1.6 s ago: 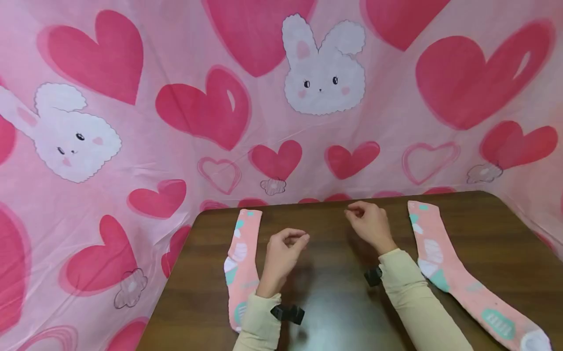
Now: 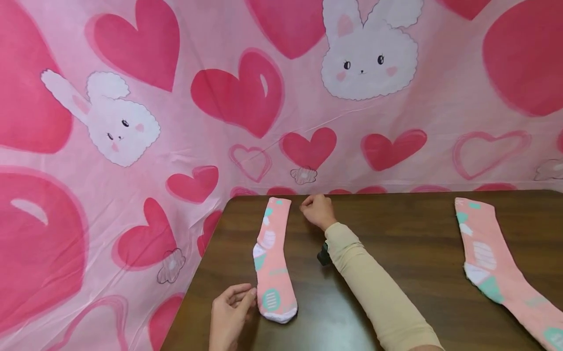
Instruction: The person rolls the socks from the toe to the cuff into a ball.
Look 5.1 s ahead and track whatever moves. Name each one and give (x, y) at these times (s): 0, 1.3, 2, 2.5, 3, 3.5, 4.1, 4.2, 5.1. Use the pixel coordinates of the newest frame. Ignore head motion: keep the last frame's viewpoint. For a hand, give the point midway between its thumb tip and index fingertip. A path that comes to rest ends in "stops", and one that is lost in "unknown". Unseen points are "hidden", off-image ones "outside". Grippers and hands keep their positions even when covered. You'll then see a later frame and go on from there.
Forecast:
pink sock with mint and white pattern: (272, 258) (272, 258) (269, 257) (269, 255) (278, 253) (289, 254) (320, 256) (327, 257) (363, 267)
left hand: (253, 291) (253, 308) (260, 310) (264, 306) (274, 302) (290, 307) (324, 316) (333, 318) (367, 331)
right hand: (301, 208) (287, 203) (285, 203) (283, 199) (287, 194) (297, 190) (324, 191) (331, 191) (366, 198)

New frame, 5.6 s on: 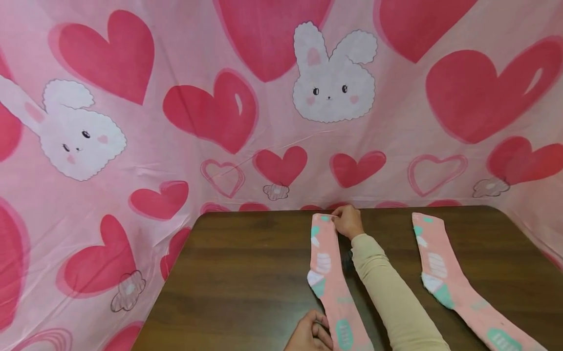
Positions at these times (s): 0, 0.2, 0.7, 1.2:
left hand: (335, 341) (334, 340) (330, 337) (380, 350)
right hand: (334, 218) (333, 218) (338, 216) (361, 215)

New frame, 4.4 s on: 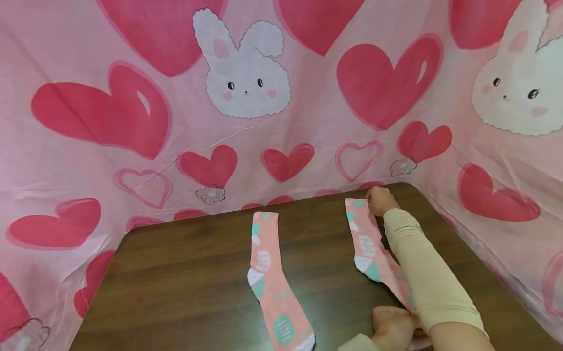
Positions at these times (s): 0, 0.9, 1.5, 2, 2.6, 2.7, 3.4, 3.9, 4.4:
pink sock with mint and white pattern: (381, 262) (370, 260) (348, 261) (335, 264) (324, 266) (321, 268) (302, 267) (288, 268) (276, 272)
left hand: (431, 324) (394, 323) (368, 319) (356, 323) (343, 328) (341, 328) (321, 329) (302, 331) (285, 333)
right hand: (369, 202) (364, 197) (344, 197) (326, 201) (315, 203) (312, 203) (296, 204) (284, 204) (277, 207)

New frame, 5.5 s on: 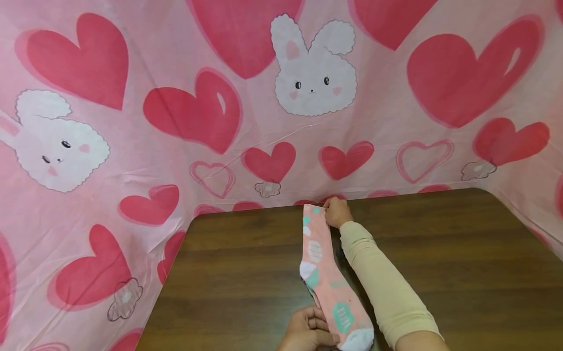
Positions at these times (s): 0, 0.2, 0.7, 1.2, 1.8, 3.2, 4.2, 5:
left hand: (334, 336) (332, 337) (329, 330) (315, 306) (317, 289) outside (341, 350) (337, 323)
right hand: (327, 211) (327, 211) (329, 209) (332, 204) (340, 235) outside (365, 349) (351, 317)

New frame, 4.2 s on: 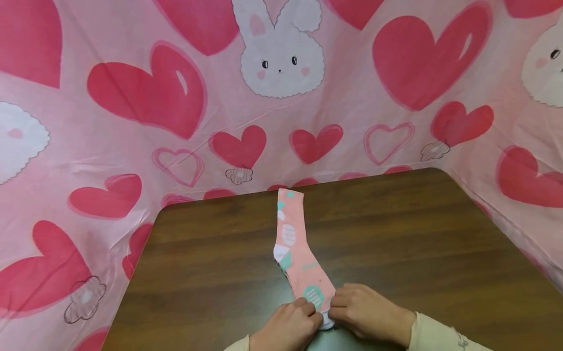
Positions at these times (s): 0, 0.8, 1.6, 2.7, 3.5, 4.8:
pink sock with mint and white pattern: hidden (314, 299) (319, 295) (317, 286) (305, 276) (307, 274)
left hand: (313, 328) (309, 303) (312, 306) (307, 298) (299, 275) (298, 287)
right hand: (335, 324) (322, 296) (326, 302) (326, 293) (309, 271) (317, 279)

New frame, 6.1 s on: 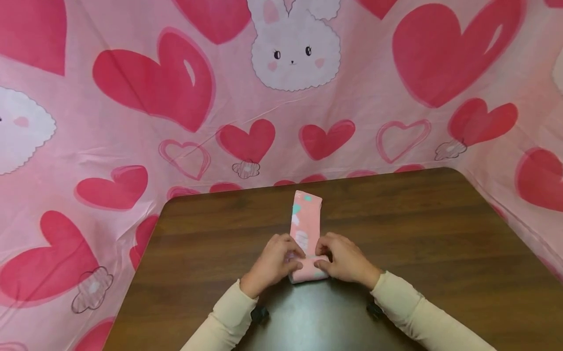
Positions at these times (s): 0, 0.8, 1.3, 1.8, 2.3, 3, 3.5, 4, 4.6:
left hand: (303, 266) (302, 281) (303, 277) (304, 267) (305, 263) (308, 279) (305, 281) (305, 274) (305, 272)
right hand: (317, 265) (317, 280) (323, 276) (318, 266) (319, 262) (321, 274) (322, 280) (323, 271) (321, 270)

